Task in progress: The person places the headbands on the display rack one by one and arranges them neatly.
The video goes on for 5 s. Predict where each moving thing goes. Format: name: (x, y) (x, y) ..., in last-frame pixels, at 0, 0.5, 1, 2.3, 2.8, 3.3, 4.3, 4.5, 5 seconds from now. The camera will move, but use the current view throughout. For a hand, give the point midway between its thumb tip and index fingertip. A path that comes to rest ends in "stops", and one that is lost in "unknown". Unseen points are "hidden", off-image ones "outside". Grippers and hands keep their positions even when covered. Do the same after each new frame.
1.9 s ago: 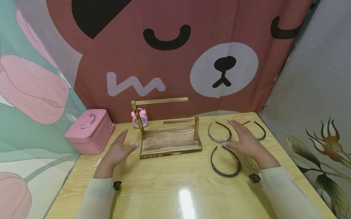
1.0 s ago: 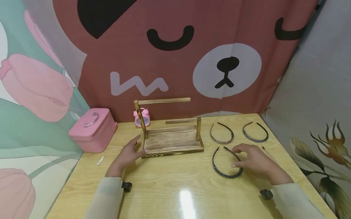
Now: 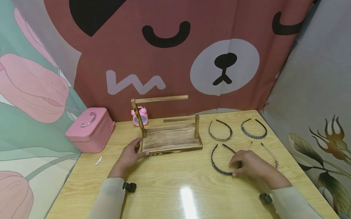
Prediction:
dark navy beaded headband: (225, 161) (225, 160) (221, 153) (218, 120) (211, 112) (200, 96) (165, 81) (162, 82) (159, 85)
right hand: (232, 171) (231, 175) (228, 164) (225, 118) (222, 109) (211, 93) (171, 76) (167, 77) (161, 80)

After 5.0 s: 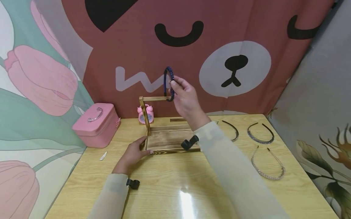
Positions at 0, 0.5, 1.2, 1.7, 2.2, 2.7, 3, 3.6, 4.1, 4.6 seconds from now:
dark navy beaded headband: (169, 83) (159, 92) (151, 104) (148, 105) stops
right hand: (172, 79) (162, 88) (152, 99) (147, 102) (146, 103) (145, 103) (147, 104) (148, 104) (182, 126) (227, 141)

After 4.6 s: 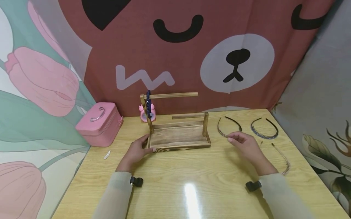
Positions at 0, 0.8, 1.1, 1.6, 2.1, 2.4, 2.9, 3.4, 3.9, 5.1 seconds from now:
pale pink beaded headband: (276, 159) (276, 159) (276, 159) (269, 156) (263, 145) (259, 141) (260, 131) (244, 128) (238, 117) (216, 95)
right hand: (230, 138) (272, 155) (268, 162) (266, 169) (267, 147) (270, 141) (269, 131) (254, 125) (248, 115) (228, 88)

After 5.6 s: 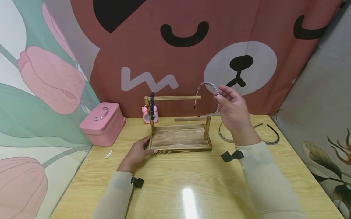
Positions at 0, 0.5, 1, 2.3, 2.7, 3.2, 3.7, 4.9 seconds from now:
pale pink beaded headband: (208, 99) (195, 102) (187, 98) (169, 96) (163, 102) (160, 106) (158, 106) (157, 107)
right hand: (220, 91) (206, 95) (198, 95) (168, 90) (164, 95) (159, 99) (157, 100) (182, 120)

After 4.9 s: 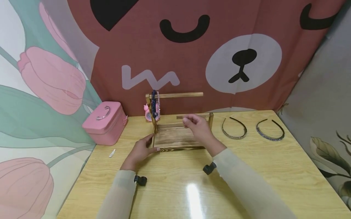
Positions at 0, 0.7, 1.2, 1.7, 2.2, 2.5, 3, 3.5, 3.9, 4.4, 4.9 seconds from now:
blue rhinestone headband: (270, 130) (270, 130) (270, 130) (271, 130) (271, 131) (271, 125) (268, 114) (256, 104) (237, 94) (212, 82) (184, 80)
right hand: (184, 118) (250, 131) (278, 137) (281, 140) (277, 140) (273, 134) (269, 121) (259, 108) (244, 95) (220, 80) (188, 77)

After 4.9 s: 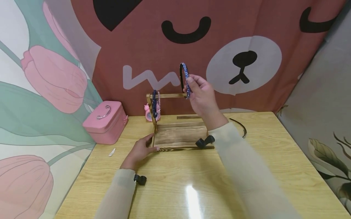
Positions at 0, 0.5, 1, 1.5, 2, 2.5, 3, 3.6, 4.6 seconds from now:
blue rhinestone headband: (185, 80) (173, 79) (169, 88) (165, 102) stops
right hand: (189, 78) (176, 75) (172, 87) (165, 99) (164, 101) (165, 100) (184, 109) (231, 127) (244, 139)

